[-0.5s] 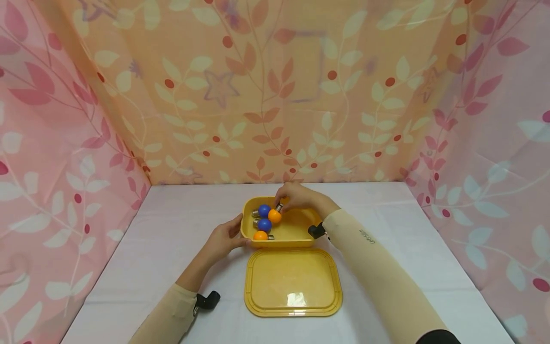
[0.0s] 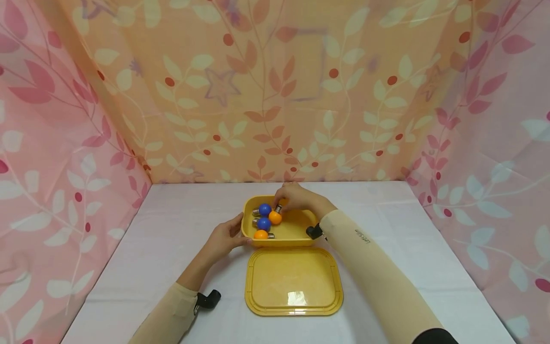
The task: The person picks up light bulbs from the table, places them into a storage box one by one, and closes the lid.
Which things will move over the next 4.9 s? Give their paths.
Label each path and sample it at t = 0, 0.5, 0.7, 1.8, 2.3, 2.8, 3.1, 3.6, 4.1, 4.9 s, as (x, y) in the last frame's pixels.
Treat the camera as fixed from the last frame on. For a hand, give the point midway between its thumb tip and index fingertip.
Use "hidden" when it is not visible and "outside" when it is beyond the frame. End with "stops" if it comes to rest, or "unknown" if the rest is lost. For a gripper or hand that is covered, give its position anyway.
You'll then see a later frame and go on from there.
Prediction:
right hand: (275, 211) (281, 201) (288, 197) (329, 204) (339, 213) (345, 218) (346, 219) (344, 222) stops

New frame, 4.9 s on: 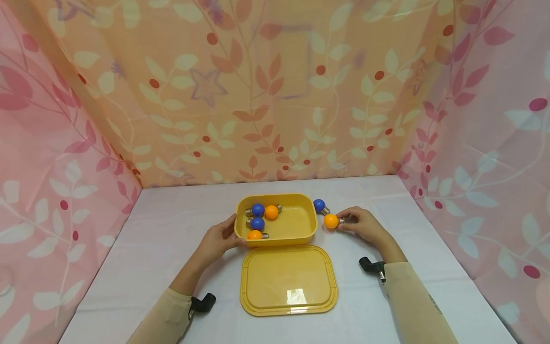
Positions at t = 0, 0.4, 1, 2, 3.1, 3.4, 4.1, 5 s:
orange light bulb: (332, 222) (332, 217) (331, 209) (308, 198) (276, 214) (272, 221) (275, 226) (275, 225)
right hand: (336, 223) (337, 218) (337, 210) (314, 197) (279, 210) (274, 216) (271, 220) (291, 200)

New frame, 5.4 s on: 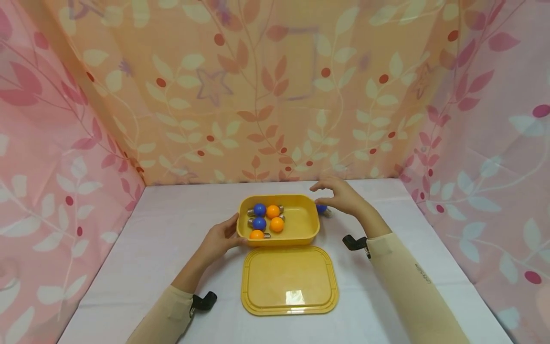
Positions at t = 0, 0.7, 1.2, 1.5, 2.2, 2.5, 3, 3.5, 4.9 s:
blue light bulb: (321, 207) (321, 207) (321, 207) (321, 207) (322, 206) (322, 206) (323, 203) (323, 196) (300, 203)
right hand: (312, 198) (328, 203) (329, 207) (328, 210) (327, 213) (328, 212) (329, 208) (331, 199) (305, 197)

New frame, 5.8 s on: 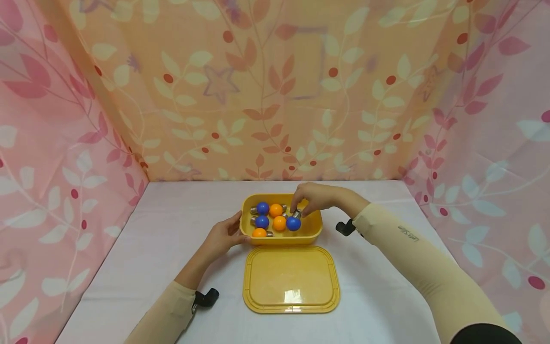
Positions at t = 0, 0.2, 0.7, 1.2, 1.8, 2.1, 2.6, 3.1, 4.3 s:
left hand: (245, 225) (244, 224) (244, 224) (245, 224) (245, 225) (246, 225) (248, 224) (241, 241) (246, 274)
right hand: (295, 216) (293, 220) (292, 225) (297, 216) (315, 210) (324, 214) (330, 227) (338, 241) (333, 269)

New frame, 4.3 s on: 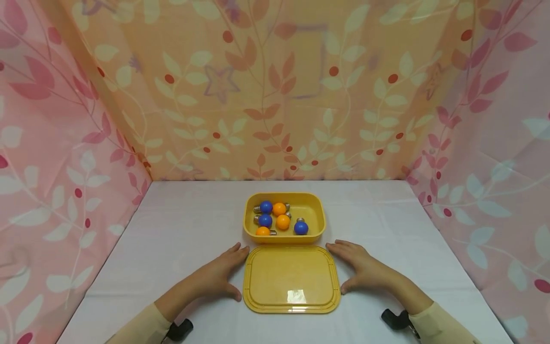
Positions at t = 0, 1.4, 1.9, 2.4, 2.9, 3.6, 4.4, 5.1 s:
yellow plastic lid: (291, 279) (292, 274) (292, 260) (293, 245) (294, 233) (295, 214) stops
left hand: (246, 274) (242, 269) (241, 253) (240, 240) (240, 230) (244, 228) (242, 221) (242, 226)
right hand: (333, 270) (333, 268) (335, 254) (336, 240) (339, 230) (343, 226) (343, 216) (342, 224)

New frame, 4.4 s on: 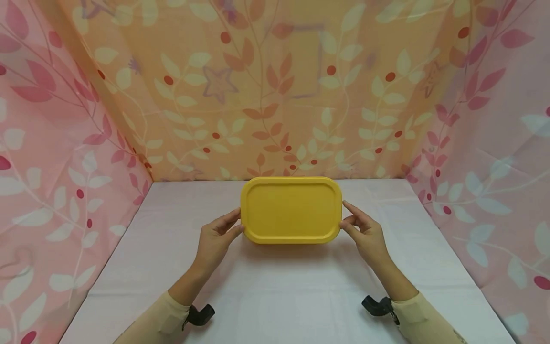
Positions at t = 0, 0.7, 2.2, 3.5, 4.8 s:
right hand: (342, 215) (340, 222) (332, 213) (323, 211) (322, 217)

